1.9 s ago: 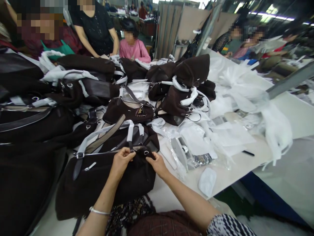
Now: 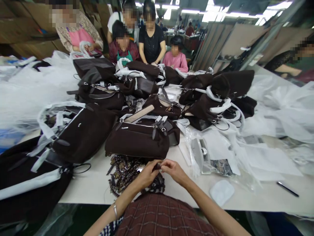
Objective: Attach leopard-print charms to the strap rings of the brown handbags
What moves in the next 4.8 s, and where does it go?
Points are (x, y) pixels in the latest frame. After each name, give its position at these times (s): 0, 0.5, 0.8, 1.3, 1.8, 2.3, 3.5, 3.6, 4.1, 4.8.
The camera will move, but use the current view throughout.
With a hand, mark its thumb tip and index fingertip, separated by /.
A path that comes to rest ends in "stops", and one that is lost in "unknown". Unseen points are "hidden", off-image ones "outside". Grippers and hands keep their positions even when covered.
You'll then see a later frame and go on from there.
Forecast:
leopard-print charm with ring and braided cord: (159, 168) (156, 162) (147, 162) (136, 158) (139, 155) (140, 158) (148, 155) (148, 155) (146, 156) (147, 152)
left hand: (158, 170)/(163, 164) (152, 166)/(156, 167) (141, 163)/(148, 159) (134, 147)/(140, 150) (138, 151)/(142, 148) (143, 150)/(144, 149) (146, 149)/(148, 148) (147, 148)/(148, 148) (148, 147)/(147, 152) (148, 145)/(146, 150)
right hand: (161, 167)/(161, 168) (182, 147)/(182, 148) (179, 151)/(179, 151) (140, 154)/(142, 153) (143, 149)/(146, 149) (144, 154)/(146, 153) (152, 147)/(153, 149) (151, 147)/(152, 150) (149, 148)/(150, 149) (149, 146)/(149, 149)

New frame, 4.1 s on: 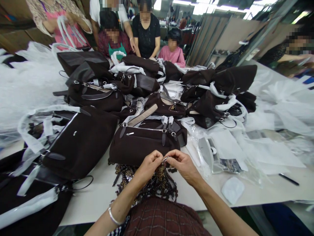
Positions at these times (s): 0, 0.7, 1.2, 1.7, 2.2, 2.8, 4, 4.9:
brown handbag: (146, 142) (146, 142) (146, 144) (145, 147) (145, 147) (144, 150) (142, 150) (147, 147)
leopard-print charm with ring and braided cord: (163, 167) (163, 162) (167, 151) (168, 147) (167, 148) (165, 149) (162, 153) (162, 149)
left hand: (164, 157)/(163, 161) (163, 153)/(161, 159) (163, 133)/(163, 133) (164, 135)/(163, 136) (164, 135)/(163, 137) (164, 137)/(164, 139) (162, 143)/(162, 147) (199, 171)/(203, 168)
right hand: (166, 158)/(166, 158) (164, 154)/(164, 157) (173, 141)/(171, 145) (170, 132)/(170, 137) (169, 133)/(169, 138) (170, 135)/(169, 140) (165, 156)/(163, 148) (205, 170)/(202, 165)

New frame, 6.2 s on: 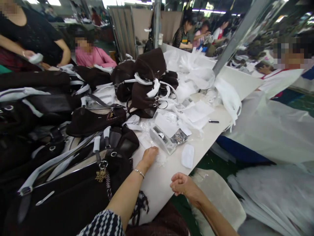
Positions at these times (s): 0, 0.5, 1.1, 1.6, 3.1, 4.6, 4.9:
small strip of clear film: (150, 165) (133, 183) (109, 192) (105, 169) hidden hidden hidden
left hand: (157, 152)/(158, 153) (128, 178)/(137, 181) (112, 197)/(119, 209) (106, 174)/(105, 173) (89, 175)/(90, 178) (101, 174)/(99, 169) (104, 172)/(101, 170)
right hand: (171, 186)/(172, 181) (136, 187)/(143, 181) (94, 185)/(103, 183) (105, 167)/(107, 170) (102, 167)/(100, 163) (99, 169)/(104, 170) (99, 169)/(105, 170)

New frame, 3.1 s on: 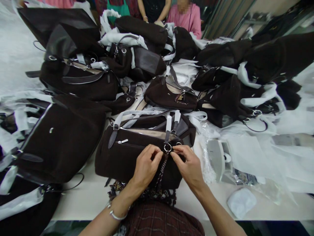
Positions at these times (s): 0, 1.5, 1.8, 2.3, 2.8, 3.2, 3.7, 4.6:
left hand: (161, 152)/(161, 156) (163, 154)/(163, 149) (165, 154)/(164, 151) (161, 155)/(164, 153) (163, 155)/(164, 154) (161, 151)/(164, 154) (162, 153)/(164, 154) (161, 145)/(164, 143)
right hand: (172, 152)/(172, 148) (170, 154)/(170, 155) (170, 153)/(171, 156) (169, 156)/(170, 162) (170, 157)/(171, 163) (168, 156)/(170, 162) (166, 154)/(167, 160) (170, 148)/(169, 146)

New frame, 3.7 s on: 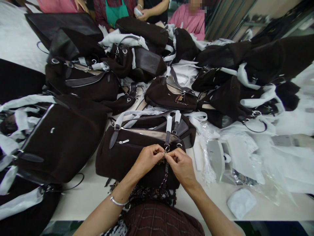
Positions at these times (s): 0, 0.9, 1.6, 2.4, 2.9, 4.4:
left hand: (163, 154)/(165, 155) (162, 146)/(165, 144) (166, 145)/(168, 146) (161, 145)/(162, 149) (156, 147)/(157, 151) (161, 145)/(162, 148)
right hand: (167, 154)/(168, 160) (171, 148)/(169, 147) (169, 147)/(170, 145) (169, 150)/(170, 148) (169, 151)/(170, 151) (170, 147)/(171, 145)

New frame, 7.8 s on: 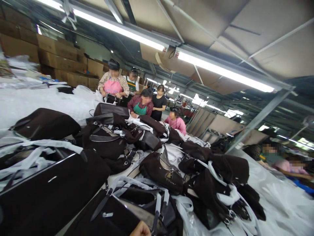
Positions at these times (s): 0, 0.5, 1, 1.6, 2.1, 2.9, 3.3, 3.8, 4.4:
brown handbag: (126, 223) (120, 224) (113, 225) (117, 225) (116, 218) (116, 203) (109, 211) (108, 210) (107, 212)
leopard-print charm with ring and braided cord: outside (155, 232) (157, 225) (154, 193) (153, 195) (152, 191) (152, 188) stops

